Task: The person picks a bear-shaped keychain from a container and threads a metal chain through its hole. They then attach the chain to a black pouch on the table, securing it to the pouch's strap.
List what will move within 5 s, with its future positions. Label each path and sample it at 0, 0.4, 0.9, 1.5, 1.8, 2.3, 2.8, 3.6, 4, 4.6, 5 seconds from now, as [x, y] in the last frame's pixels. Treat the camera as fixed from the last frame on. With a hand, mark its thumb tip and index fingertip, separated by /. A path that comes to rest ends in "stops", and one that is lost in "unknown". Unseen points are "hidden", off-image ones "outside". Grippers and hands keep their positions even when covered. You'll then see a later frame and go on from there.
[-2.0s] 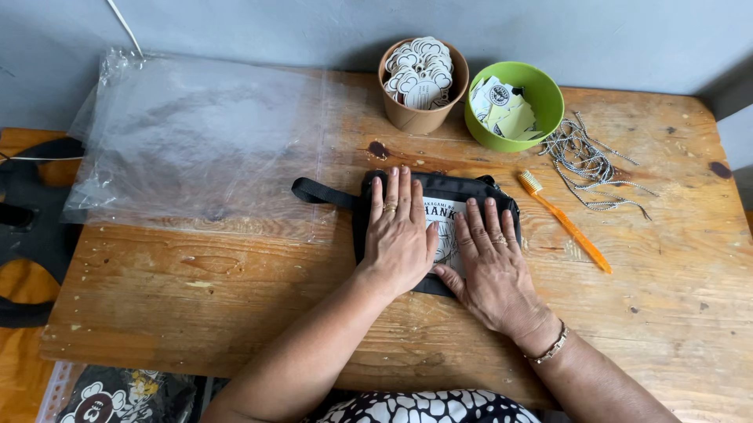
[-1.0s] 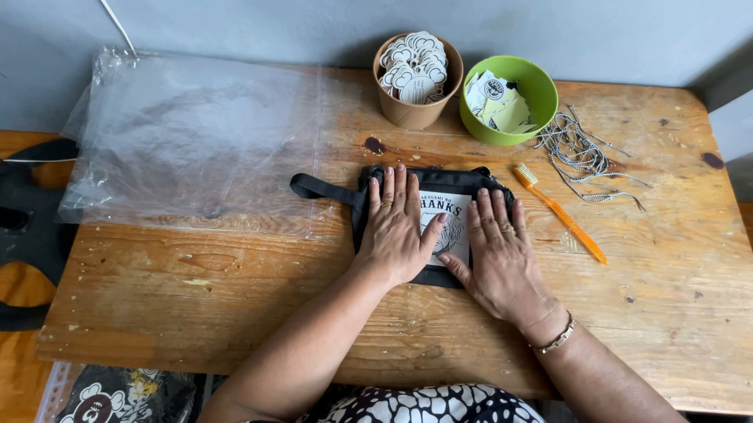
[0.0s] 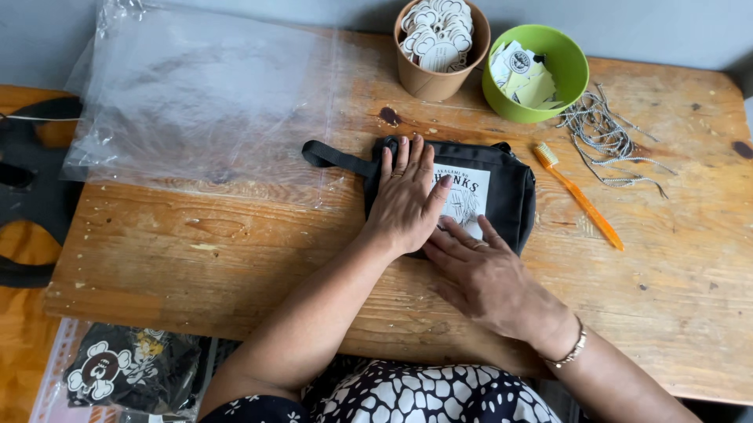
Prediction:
left hand: [452, 181]/[430, 147] [458, 187]/[436, 155] [464, 191]/[435, 155] [468, 198]/[433, 159] [470, 200]/[434, 158] [469, 199]/[433, 158] [473, 202]/[434, 157] [474, 202]/[434, 156] [463, 185]/[435, 154] stops
right hand: [429, 287]/[419, 246] [456, 247]/[457, 218] [451, 237]/[468, 193] [457, 218]/[462, 177] [439, 236]/[445, 194] [445, 233]/[456, 191] [445, 237]/[457, 194] [465, 222]/[482, 179] [414, 276]/[420, 220] [420, 260]/[435, 212] [411, 269]/[424, 212]

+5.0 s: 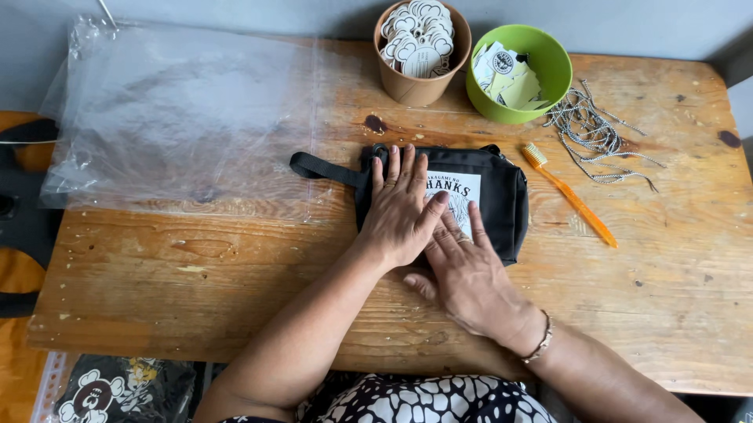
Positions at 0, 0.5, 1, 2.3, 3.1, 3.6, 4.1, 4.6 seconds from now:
left hand: [449, 196]/[423, 157] [457, 203]/[428, 159] [460, 210]/[424, 170] [455, 205]/[428, 160] [447, 202]/[428, 171] [416, 165]/[409, 154] [414, 156]/[398, 159] [413, 154]/[402, 146]
right hand: [404, 281]/[414, 221] [429, 250]/[439, 205] [440, 247]/[448, 197] [420, 273]/[437, 208] [456, 222]/[445, 184] [431, 211]/[431, 171] stops

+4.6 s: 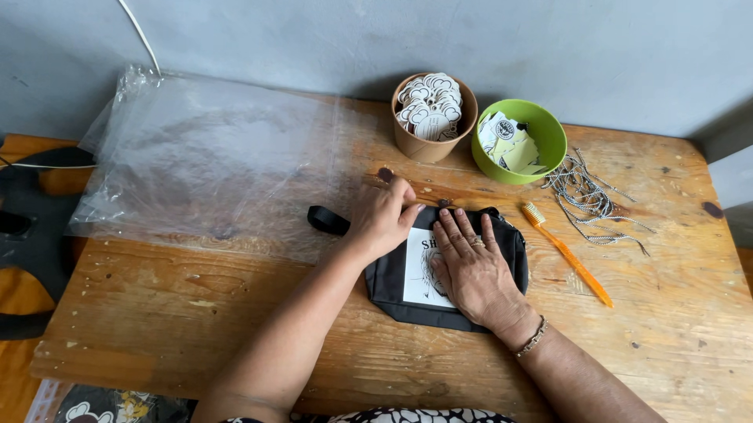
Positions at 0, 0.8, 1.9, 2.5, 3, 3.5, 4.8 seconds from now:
left hand: [420, 206]/[410, 199] [411, 209]/[410, 198] [405, 206]/[404, 174] [411, 204]/[407, 185] [453, 234]/[428, 203] [461, 254]/[431, 202] [457, 234]/[433, 204]
right hand: [433, 264]/[436, 225] [433, 263]/[436, 224] [431, 263]/[434, 224] [431, 264]/[434, 224] [433, 264]/[434, 224] [418, 280]/[429, 226] [435, 270]/[439, 234]

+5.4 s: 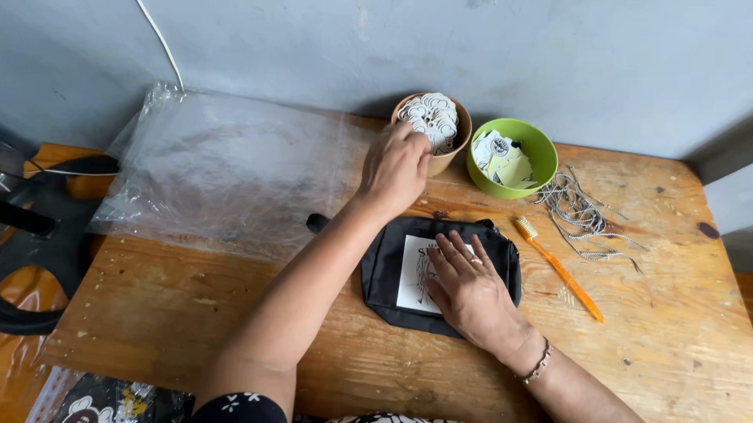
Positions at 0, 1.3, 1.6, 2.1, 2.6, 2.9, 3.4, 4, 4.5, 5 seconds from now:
black pouch with white print: [440, 276] [437, 277] [437, 277] [437, 277] [437, 277] [437, 277] [439, 277] [421, 284] [406, 285] [406, 285]
brown and white bear-shaped tag: hidden [439, 106] [451, 145] [481, 212] [452, 262] [444, 259] [426, 274] [435, 279] [452, 271] [451, 270]
thin metallic chain: hidden hidden hidden hidden hidden hidden hidden [607, 237] [591, 232] [577, 227]
left hand: [426, 156]/[424, 157] [428, 104]/[425, 102] [453, 142]/[444, 125] [469, 221]/[456, 204] [452, 245]/[456, 240] [452, 237]/[456, 238] [436, 256]/[437, 259] [445, 261]/[446, 265] [458, 251]/[461, 254] [454, 250]/[455, 253]
right hand: [427, 284]/[430, 251] [461, 160]/[462, 146] [438, 181]/[467, 143] [493, 233]/[487, 235] [475, 268]/[476, 262] [454, 264]/[456, 261] [463, 268]/[461, 265] [477, 268]/[488, 251] [582, 248]/[588, 244] [582, 226]/[585, 224]

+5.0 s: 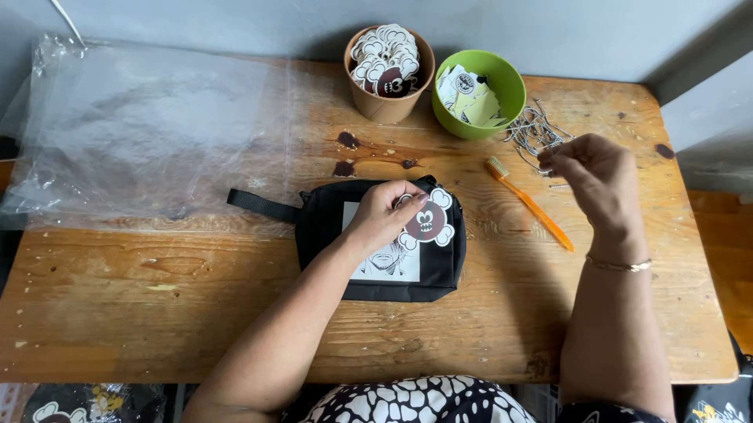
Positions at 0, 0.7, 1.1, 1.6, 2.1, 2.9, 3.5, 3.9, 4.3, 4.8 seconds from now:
brown and white bear-shaped tag: [425, 220] [442, 228] [418, 220] [417, 218] [439, 231] [436, 215] [437, 211] [439, 210] [439, 208] [447, 209]
thin metallic chain: [546, 161] [442, 210] [448, 204] [444, 201] [469, 200] [448, 207] [444, 206] [471, 259] [448, 205] [451, 205]
left hand: [426, 198]/[427, 201] [441, 215]/[445, 207] [419, 188]/[417, 205] [422, 193]/[420, 203] [441, 219]/[438, 218] [432, 204]/[436, 189] [439, 213]/[442, 197] [436, 207]/[435, 193] [439, 209]/[438, 198] [446, 217]/[449, 206]
right hand: [551, 159]/[554, 156] [462, 225]/[455, 215] [480, 213]/[476, 203] [501, 204]/[497, 210] [490, 212]/[479, 200] [451, 211]/[448, 204] [447, 209]/[450, 208] [458, 211]/[460, 218] stops

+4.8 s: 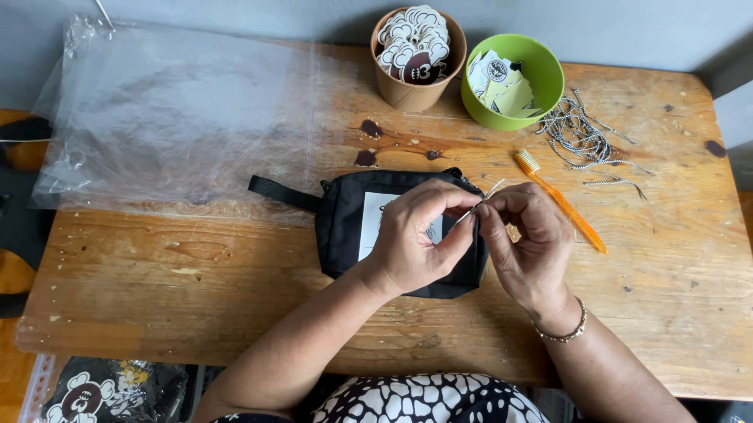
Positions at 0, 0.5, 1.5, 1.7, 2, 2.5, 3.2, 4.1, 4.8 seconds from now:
brown and white bear-shaped tag: [475, 206] [472, 222] [476, 239] [479, 250] [483, 250] [475, 230] [473, 222] [475, 216] [476, 223]
thin metallic chain: [480, 201] [484, 201] [507, 233] [511, 240] [518, 249] [513, 252] [506, 257] [489, 259] [483, 201]
left hand: [475, 214]/[479, 203] [473, 217]/[480, 196] [469, 212]/[478, 200] [486, 229]/[490, 217] [486, 226]/[488, 218] [488, 231]/[486, 206] [473, 222]/[479, 197] [466, 216]/[473, 191] [476, 223]/[481, 195]
right hand: [483, 204]/[489, 211] [482, 203]/[493, 206] [485, 210]/[486, 207] [487, 221]/[486, 219] [492, 219]/[490, 219] [492, 199]/[488, 202] [496, 202]/[491, 214] [492, 200]/[494, 214] [485, 202]/[491, 216]

